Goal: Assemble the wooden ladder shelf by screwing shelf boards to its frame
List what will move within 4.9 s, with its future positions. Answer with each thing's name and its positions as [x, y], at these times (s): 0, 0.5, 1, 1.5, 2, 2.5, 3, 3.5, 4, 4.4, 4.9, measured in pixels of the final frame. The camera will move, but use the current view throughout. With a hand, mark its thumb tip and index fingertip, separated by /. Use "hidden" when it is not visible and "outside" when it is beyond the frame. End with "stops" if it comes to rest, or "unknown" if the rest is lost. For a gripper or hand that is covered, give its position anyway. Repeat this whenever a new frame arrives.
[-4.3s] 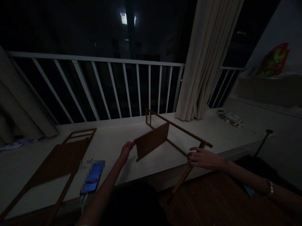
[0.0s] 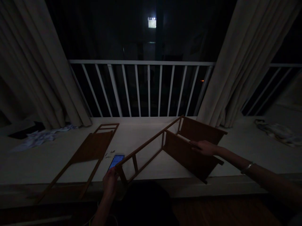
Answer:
wooden ladder frame with two attached shelves: [173, 144] [167, 143] [160, 137] [153, 135] [152, 133] [152, 132] [155, 133] [157, 136] stops
left hand: [117, 167]/[118, 166] [121, 176]/[122, 178] [124, 175]/[126, 179] [122, 174]/[125, 180] [124, 171]/[128, 177] [131, 167]/[135, 173] unknown
right hand: [194, 149]/[189, 144] [187, 141]/[185, 137] [179, 132]/[176, 128] [173, 130]/[170, 126] [172, 128]/[168, 125] [173, 127]/[169, 122] [172, 127]/[168, 122] [149, 158]/[139, 157] [150, 161]/[140, 163] stops

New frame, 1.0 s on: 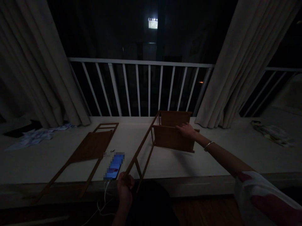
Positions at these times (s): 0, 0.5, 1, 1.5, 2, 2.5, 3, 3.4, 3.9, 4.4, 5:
wooden ladder frame with two attached shelves: [161, 136] [155, 134] [154, 133] [154, 131] [156, 133] [159, 136] [160, 135] [160, 136] [161, 136] [163, 137] [165, 136]
left hand: [127, 174]/[128, 177] [125, 173]/[128, 178] [127, 170]/[131, 175] [134, 165]/[137, 172] unknown
right hand: [179, 132]/[177, 128] [174, 129]/[170, 126] [173, 128]/[169, 125] [174, 127]/[170, 122] [172, 127]/[168, 122] [151, 156]/[141, 156] [152, 160]/[143, 162] [153, 160]/[143, 162] [153, 161]/[143, 162] [157, 161]/[150, 149] [159, 165]/[156, 164]

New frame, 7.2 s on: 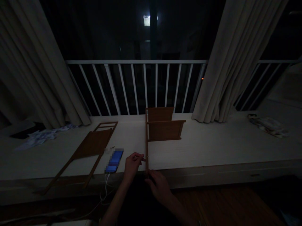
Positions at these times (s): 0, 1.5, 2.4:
left hand: [144, 155]/[143, 158] [147, 156]/[148, 158] [144, 145]/[143, 142]
right hand: [148, 180]/[145, 173] [150, 161]/[148, 157] [156, 163]/[155, 167]

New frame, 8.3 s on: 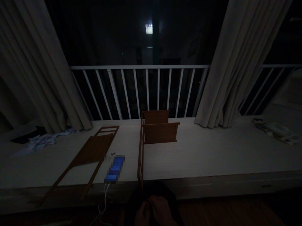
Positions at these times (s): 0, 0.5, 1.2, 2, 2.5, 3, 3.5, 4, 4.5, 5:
left hand: [149, 207]/[151, 204] [135, 174]/[137, 168] [137, 164]/[139, 157] stops
right hand: [153, 203]/[150, 203] [157, 164]/[156, 164] [156, 157]/[155, 156] [156, 155]/[156, 158] [158, 156]/[157, 158] [158, 156]/[157, 157] [160, 155]/[158, 156] [161, 154]/[159, 154] [162, 155]/[159, 154] [161, 158]/[159, 154]

